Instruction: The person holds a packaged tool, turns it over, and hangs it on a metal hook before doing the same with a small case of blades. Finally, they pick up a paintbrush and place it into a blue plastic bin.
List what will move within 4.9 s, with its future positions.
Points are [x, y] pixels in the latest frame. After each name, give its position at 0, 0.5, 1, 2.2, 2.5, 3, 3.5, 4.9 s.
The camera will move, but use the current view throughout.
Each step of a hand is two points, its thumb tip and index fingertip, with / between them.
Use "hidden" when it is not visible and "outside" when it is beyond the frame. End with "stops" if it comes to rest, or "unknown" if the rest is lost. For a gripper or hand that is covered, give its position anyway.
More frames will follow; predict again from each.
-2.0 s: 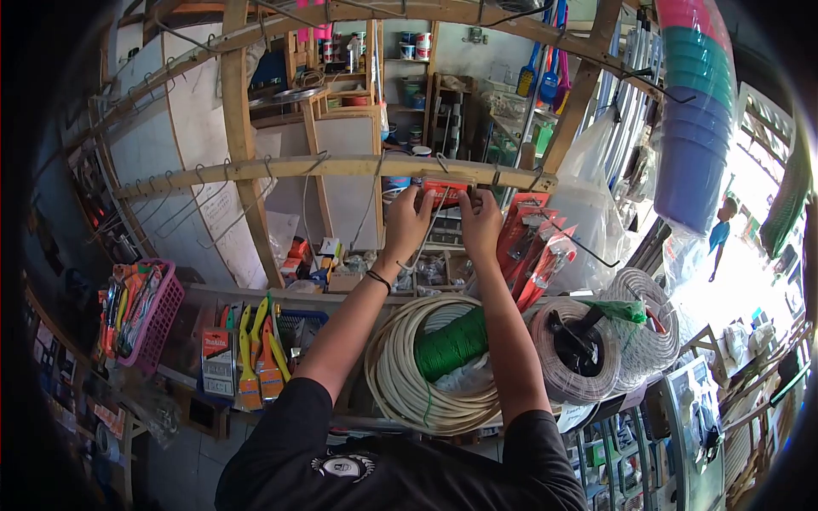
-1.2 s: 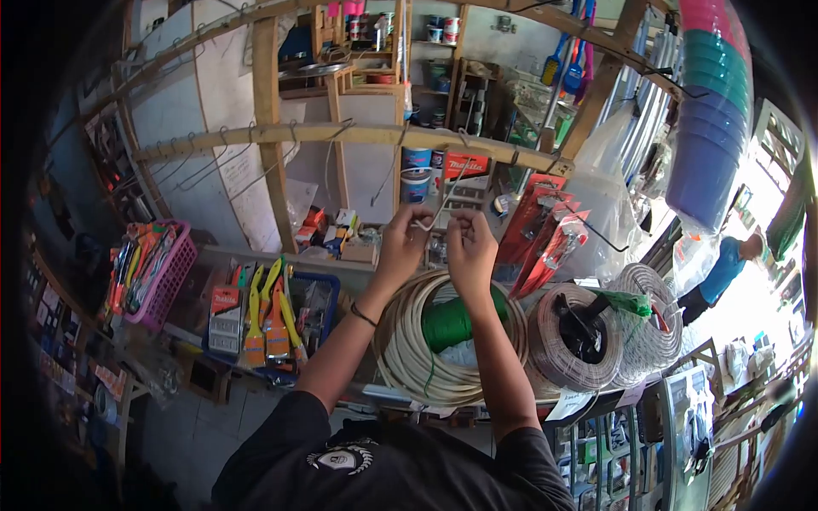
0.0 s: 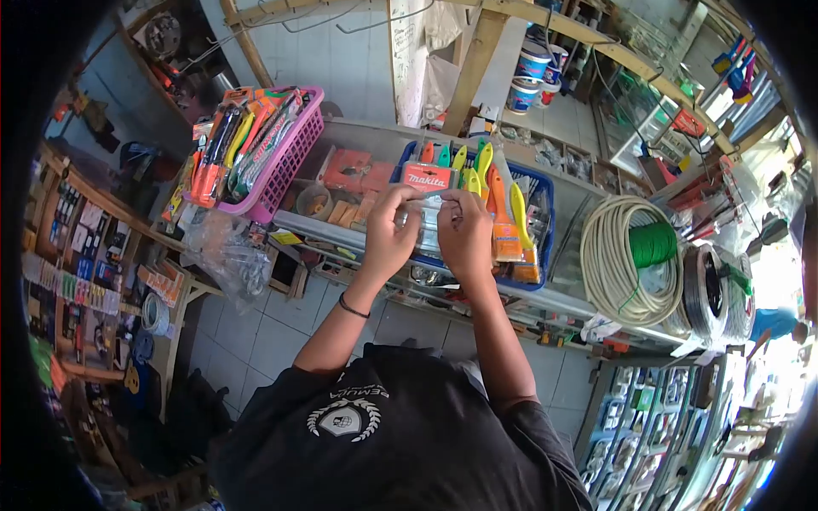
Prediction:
orange Makita blade pack: [427, 204] [422, 202] [421, 201] [422, 206] [420, 205] [423, 203] [435, 186] [695, 264]
left hand: [417, 209]/[418, 195] [398, 204]/[396, 182] [399, 200]/[394, 183] [401, 196]/[396, 176] [398, 196]/[391, 175] [401, 194]/[396, 175] [396, 160]/[408, 145] [701, 232]/[699, 222]
right hand: [446, 208]/[447, 197] [430, 212]/[455, 186] [432, 203]/[452, 188] [441, 201]/[461, 176] [438, 200]/[459, 177] [443, 200]/[464, 173] [460, 175]/[488, 147] [709, 251]/[726, 223]

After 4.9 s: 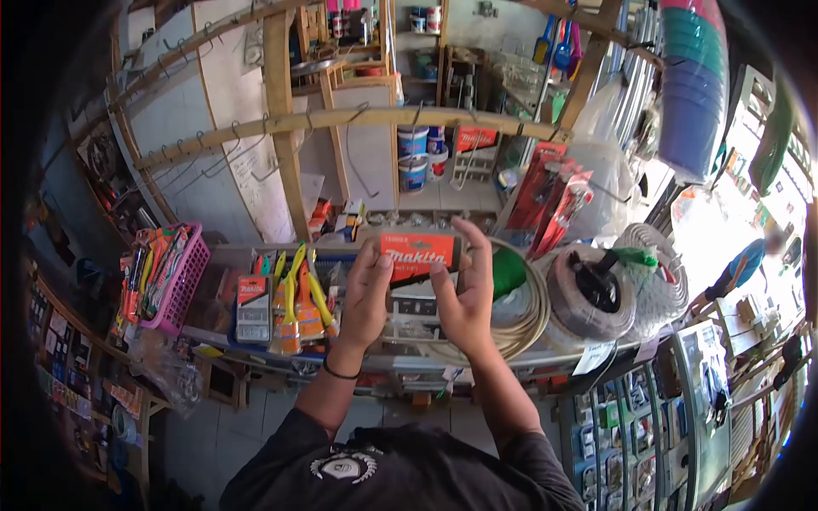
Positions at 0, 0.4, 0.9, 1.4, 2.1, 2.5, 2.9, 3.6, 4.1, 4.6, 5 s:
orange Makita blade pack: [415, 286] [443, 246] [448, 225] [454, 224] [462, 196] [471, 169] [474, 157] stops
left hand: [385, 253]/[402, 242] [424, 209]/[435, 208] [428, 191]/[441, 182] [435, 194]/[446, 185] [449, 174]/[451, 175] [460, 152]/[453, 150] [464, 146]/[454, 142] [458, 177]/[451, 165] [415, 240]/[419, 234] [300, 303]/[303, 296] [238, 313]/[240, 306]
right hand: [436, 264]/[458, 220] [465, 217]/[483, 182] [471, 192]/[479, 164] [476, 198]/[483, 174] [482, 178]/[491, 161] [489, 156]/[499, 142] [492, 146]/[505, 142] [490, 155]/[503, 148] [446, 231]/[445, 226] [311, 290]/[309, 285] [255, 305]/[254, 299]

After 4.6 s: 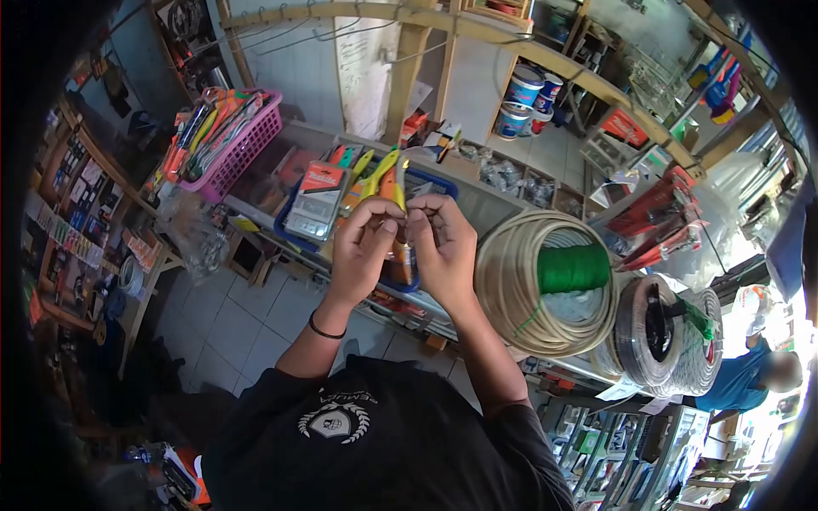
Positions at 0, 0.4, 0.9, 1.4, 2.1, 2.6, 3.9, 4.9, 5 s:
left hand: [394, 224]/[400, 216] [301, 203]/[305, 196] [292, 199]/[292, 182] [294, 195]/[296, 181] [295, 198]/[294, 184] [291, 191]/[292, 178] [288, 183]/[297, 191] [290, 179]/[292, 194] [287, 176]/[291, 191]
right hand: [414, 213]/[413, 205] [325, 200]/[326, 193] [315, 208]/[336, 186] [308, 210]/[340, 178] [307, 208]/[335, 181] [309, 203]/[336, 182] [328, 186]/[332, 184] [324, 184]/[332, 181] [321, 181]/[328, 178]

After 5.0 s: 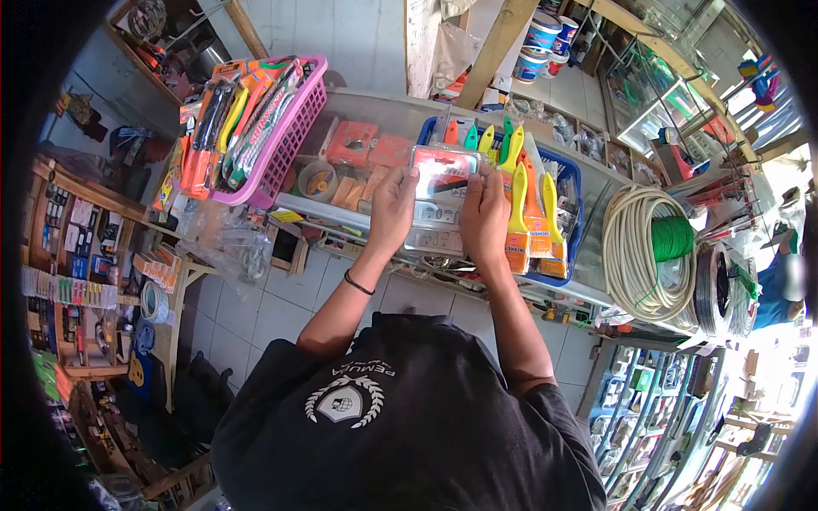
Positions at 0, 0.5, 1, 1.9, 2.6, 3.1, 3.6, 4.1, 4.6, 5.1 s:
orange Makita blade pack: [440, 198] [479, 211] [579, 243] [672, 251] [713, 220] [709, 214] [703, 214] [699, 192] [697, 155] [701, 135]
left hand: [415, 170]/[419, 187] [463, 172]/[477, 182] [579, 219]/[589, 219] [693, 232]/[691, 227] [746, 211]/[742, 199] [740, 200]/[736, 189] [730, 195]/[729, 193] [723, 184]/[716, 184] [718, 148]/[703, 145] [721, 131]/[707, 130]
right hand: [475, 177]/[478, 170] [520, 187]/[522, 181] [629, 226]/[623, 213] [718, 250]/[715, 237] [756, 227]/[756, 198] [753, 220]/[755, 190] [746, 219]/[752, 192] [734, 204]/[739, 188] [729, 173]/[732, 164] [728, 150]/[724, 153]

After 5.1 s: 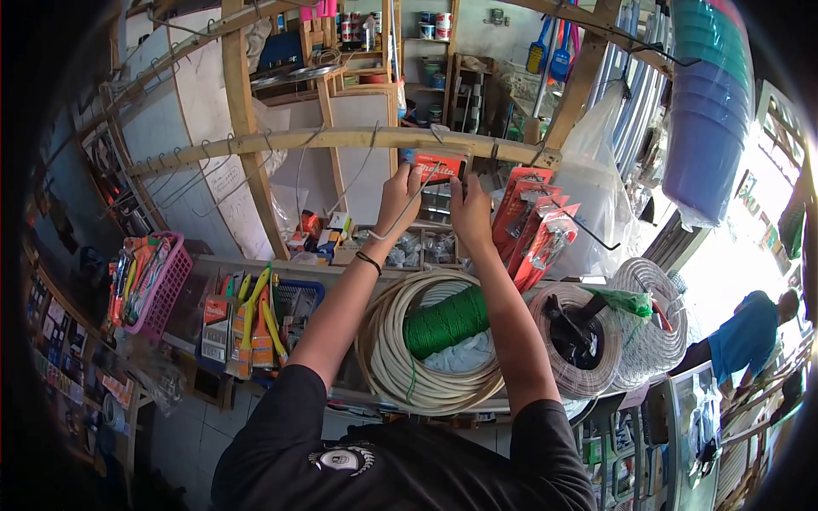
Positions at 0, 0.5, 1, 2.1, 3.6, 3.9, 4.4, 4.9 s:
orange Makita blade pack: [215, 328] [215, 328] [215, 328] [215, 328] [210, 330] [211, 330] [198, 328] [191, 330]
left hand: [420, 167]/[416, 177] [423, 169]/[418, 175] [400, 258]/[404, 259] [200, 344]/[203, 345] [192, 317]/[199, 319] [193, 316]/[201, 322] [180, 311]/[189, 314] [171, 311]/[184, 315]
right hand: [454, 178]/[461, 184] [457, 176]/[468, 182] [421, 258]/[420, 254] [209, 344]/[208, 340] [214, 327]/[222, 315] [215, 325]/[219, 320] [204, 317]/[207, 315] [198, 320]/[199, 321]

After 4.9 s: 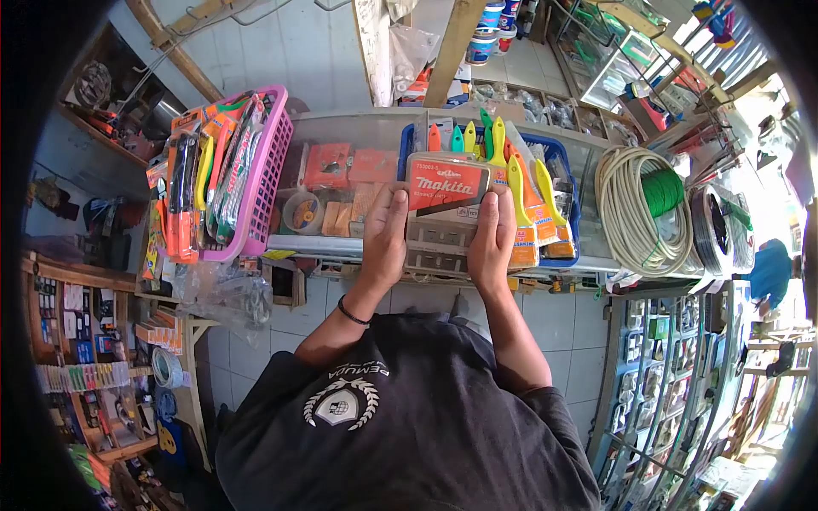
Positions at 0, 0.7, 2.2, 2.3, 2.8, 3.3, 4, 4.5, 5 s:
orange Makita blade pack: [444, 215] [497, 222] [719, 179] [719, 177] [711, 173] [701, 147] [690, 109] [685, 93] [687, 94]
left hand: [398, 189]/[418, 192] [475, 192]/[493, 175] [723, 155]/[720, 143] [722, 151]/[720, 139] [710, 146]/[710, 139] [699, 126]/[696, 123] [691, 94]/[678, 93] [689, 81]/[669, 81] [688, 84]/[671, 80]
right hand: [491, 195]/[475, 196] [552, 203]/[538, 183] [740, 179]/[748, 155] [740, 176]/[748, 152] [732, 171]/[741, 150] [721, 152]/[727, 137] [706, 114]/[704, 112] [701, 97]/[696, 98] [702, 100]/[698, 108]

